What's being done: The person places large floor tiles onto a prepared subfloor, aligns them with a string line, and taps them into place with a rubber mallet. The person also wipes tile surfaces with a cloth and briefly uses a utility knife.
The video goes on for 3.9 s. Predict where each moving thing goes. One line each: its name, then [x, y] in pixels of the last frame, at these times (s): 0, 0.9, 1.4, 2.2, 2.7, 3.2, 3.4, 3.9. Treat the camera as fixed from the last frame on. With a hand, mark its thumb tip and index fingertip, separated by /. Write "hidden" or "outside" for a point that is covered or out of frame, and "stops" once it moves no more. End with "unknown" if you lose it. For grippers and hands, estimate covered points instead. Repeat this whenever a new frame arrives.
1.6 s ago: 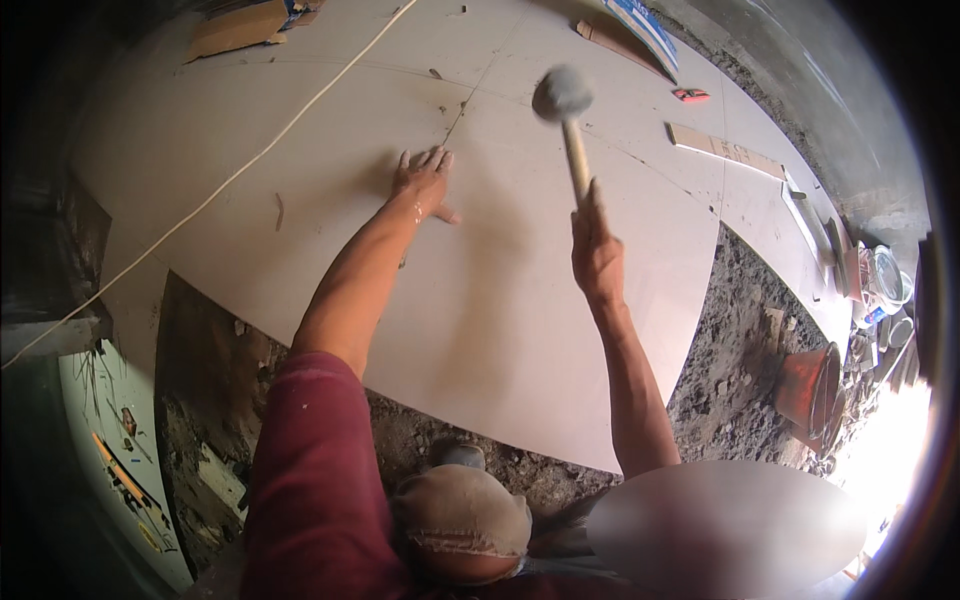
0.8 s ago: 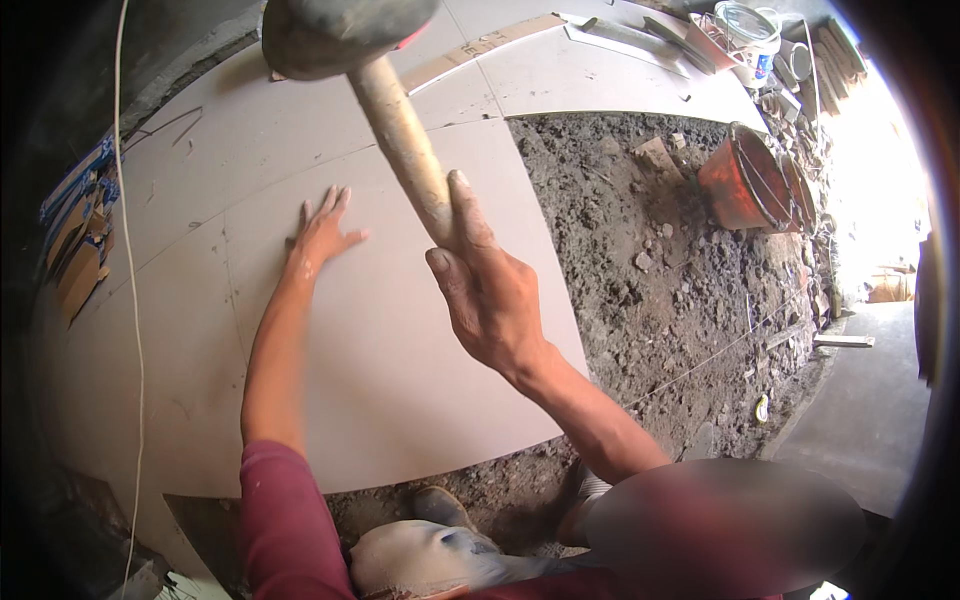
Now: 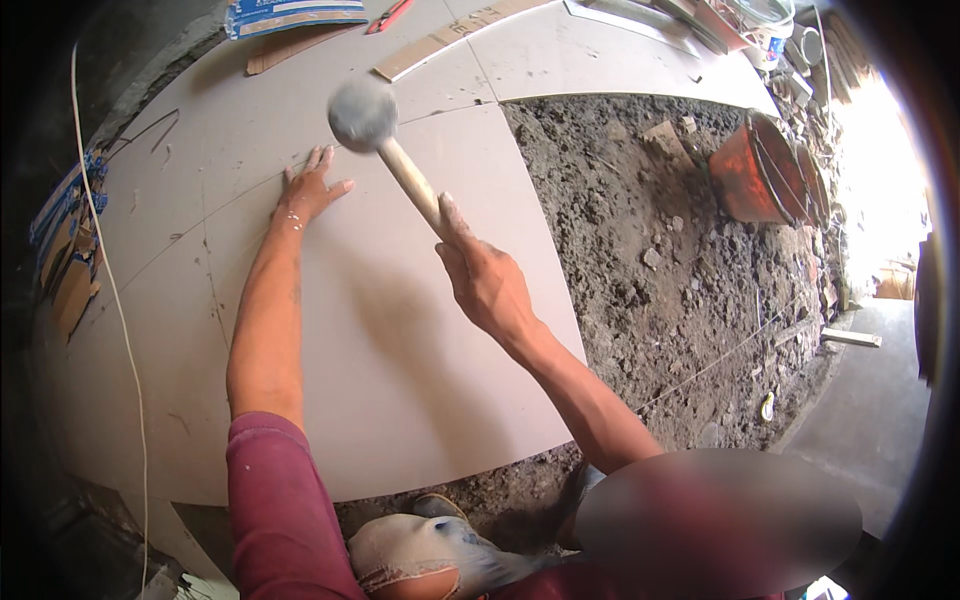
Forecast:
rubber mallet with wooden handle: [396, 157] [316, 114] [262, 316] [230, 342] [210, 426] [344, 393] [313, 345] [266, 271]
left hand: [348, 185]/[327, 146] [279, 317]/[240, 287] [278, 341]/[245, 302] [296, 459]/[256, 402] [276, 461]/[241, 404] [251, 403]/[233, 363] [258, 382]/[235, 335] [264, 385]/[238, 307]
right hand: [440, 256]/[447, 197] [358, 267]/[365, 205] [315, 343]/[288, 307] [328, 414]/[305, 373] [319, 474]/[296, 436] [395, 449]/[388, 411] [373, 415]/[364, 368] [312, 303]/[292, 255]

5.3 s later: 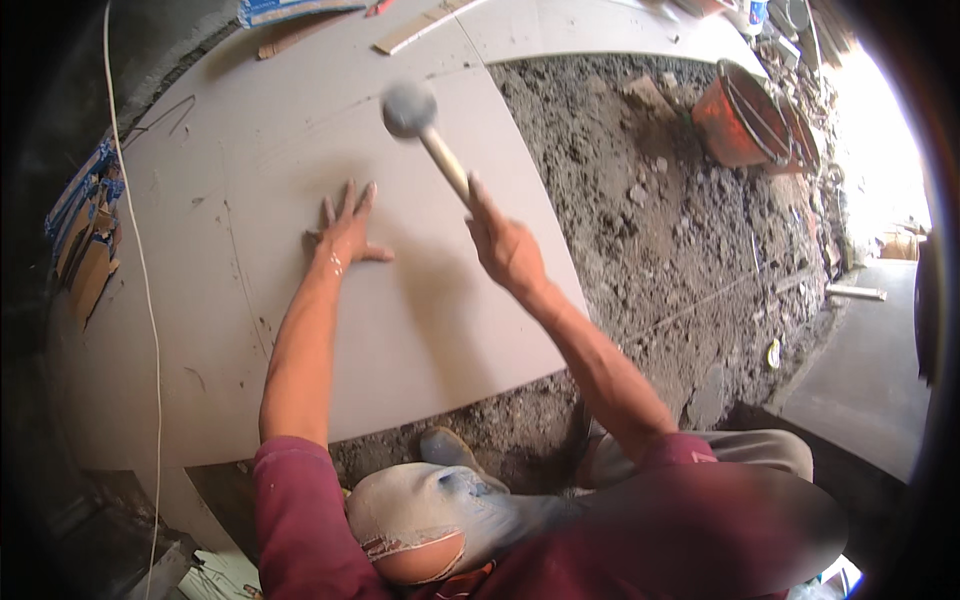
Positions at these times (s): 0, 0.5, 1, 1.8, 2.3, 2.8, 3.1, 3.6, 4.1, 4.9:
rubber mallet with wooden handle: [435, 145] [441, 233] [404, 197] [308, 267] [323, 309] [275, 211] [296, 205] [247, 197] [413, 437] [378, 453]
left hand: [383, 262]/[367, 186] [384, 276]/[364, 210] [336, 326]/[300, 272] [306, 397]/[267, 344] [304, 400]/[265, 344] [306, 302]/[264, 259] [306, 282]/[263, 243] [305, 281]/[263, 243] [319, 332]/[278, 294] [305, 350]/[270, 309]
right hand: [466, 219]/[475, 164] [463, 322]/[477, 271] [448, 300]/[453, 254] [374, 351]/[351, 309] [387, 352]/[363, 314] [352, 293]/[340, 242] [340, 240]/[323, 197] [315, 240]/[288, 206] [458, 405]/[441, 407] [442, 413]/[399, 418]

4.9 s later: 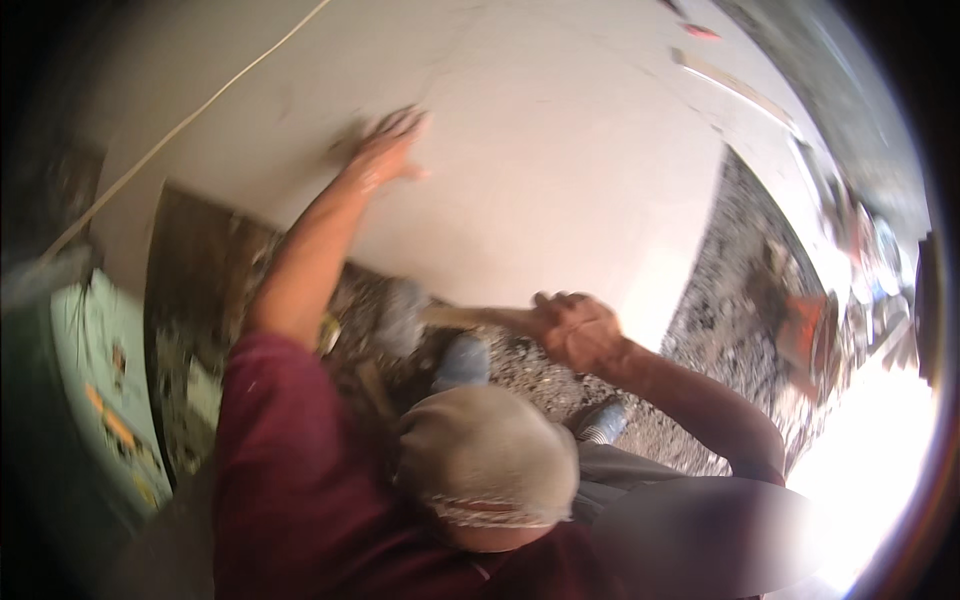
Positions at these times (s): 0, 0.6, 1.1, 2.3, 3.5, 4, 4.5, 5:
rubber mallet with wooden handle: [442, 316] [664, 444] hidden hidden hidden hidden hidden hidden
left hand: [416, 175]/[423, 115] [358, 237]/[343, 220] [298, 454]/[286, 428] unknown
right hand: [539, 329]/[499, 301] [632, 509]/[646, 498] [693, 527]/[696, 521] unknown

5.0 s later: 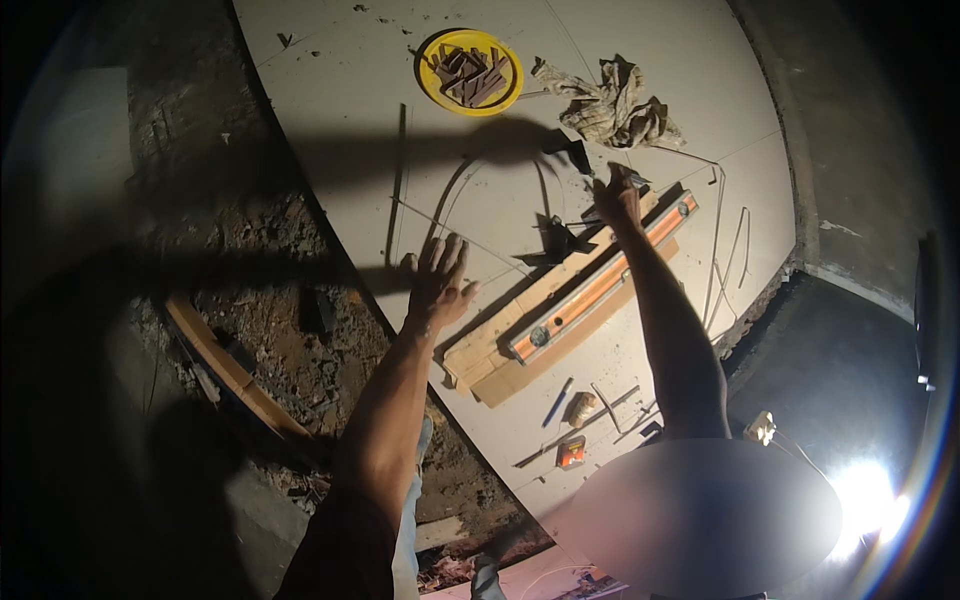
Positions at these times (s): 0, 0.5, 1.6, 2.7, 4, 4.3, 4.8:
dirty beige cloth: [612, 108] [610, 106] [426, 500] hidden outside [560, 588] outside
blue pen with white tip: [557, 402] [557, 402] [541, 399] hidden [524, 535] [544, 508] outside
left hand: [474, 291]/[466, 248] [466, 297]/[461, 255] [394, 535]/[382, 508] unknown
right hand: [595, 178]/[608, 162] [598, 110]/[604, 110] [524, 409]/[524, 403] unknown

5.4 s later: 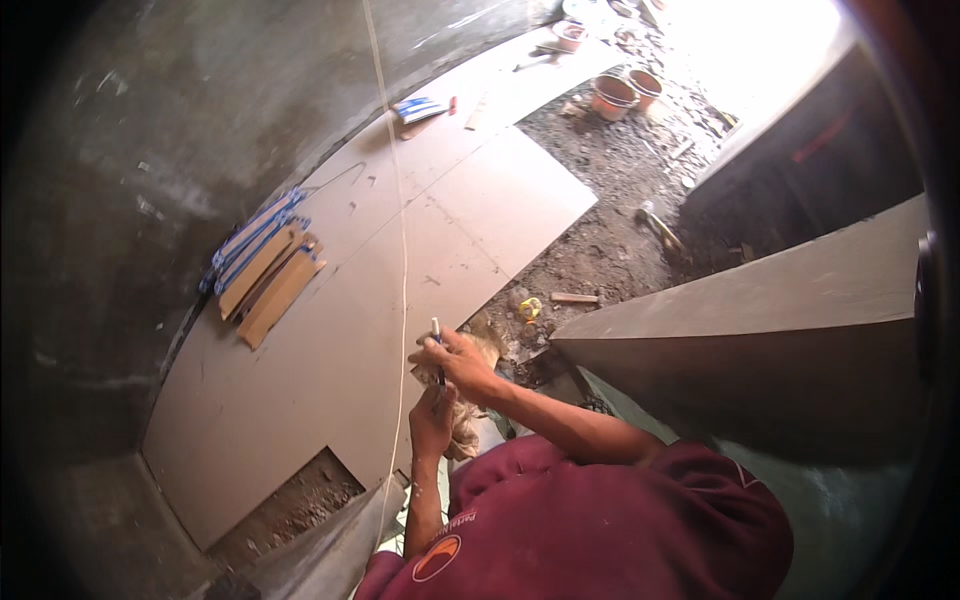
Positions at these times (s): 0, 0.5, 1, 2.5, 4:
dirty beige cloth: [471, 375] [461, 260] [638, 227] [618, 100] [435, 203]
blue pen with white tip: [439, 357] [386, 216] [327, 228] [541, 247] hidden
left hand: [452, 392]/[448, 393] [417, 238]/[429, 232] [344, 245]/[353, 248] [564, 255]/[564, 262] [460, 265]/[454, 271]
right hand: [428, 340]/[421, 339] [472, 288]/[462, 259] [639, 227]/[643, 240] [637, 105]/[630, 109] [437, 203]/[433, 198]

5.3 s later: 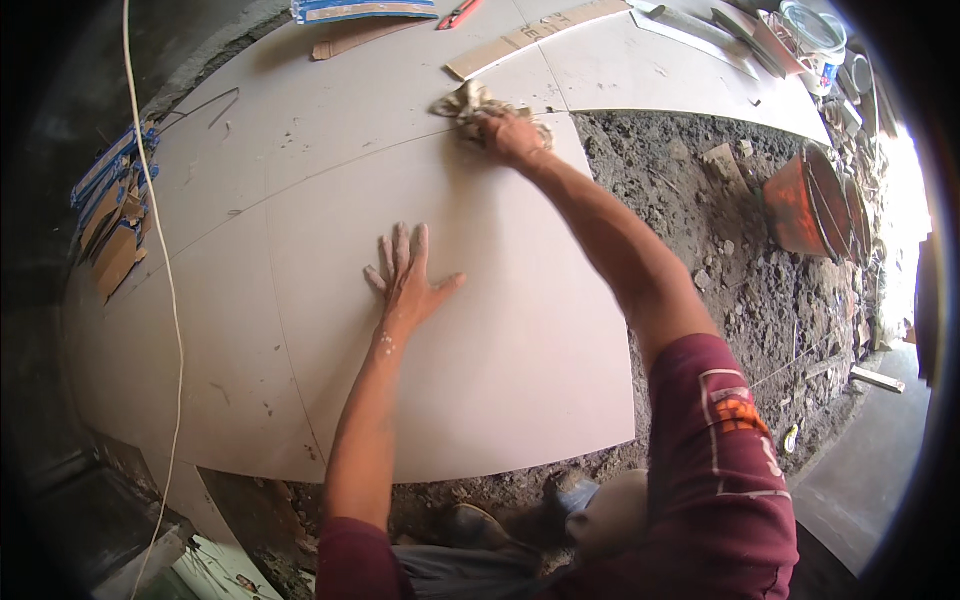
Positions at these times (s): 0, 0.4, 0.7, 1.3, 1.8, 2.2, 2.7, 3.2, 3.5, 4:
rubber mallet with wooden handle: hidden hidden hidden [722, 499] [691, 499] [702, 491] [640, 263] [643, 252] [601, 300] [445, 323]
dirty beige cloth: [480, 112] [648, 64] [500, 129] [629, 456] [644, 584] hidden hidden hidden hidden hidden
left hand: [455, 286]/[416, 232] [468, 284]/[421, 227] [463, 285]/[418, 229] [409, 254]/[378, 221] [386, 305]/[354, 266] [445, 330]/[412, 277] [502, 302]/[461, 242] unknown
right hand: [466, 142]/[475, 121] [619, 79]/[634, 79] [484, 135]/[482, 125] [632, 465]/[616, 449] [670, 533]/[675, 533] [693, 505]/[696, 497] [634, 262]/[616, 272] [635, 251]/[626, 271] [600, 343]/[602, 320] [476, 365]/[476, 326]

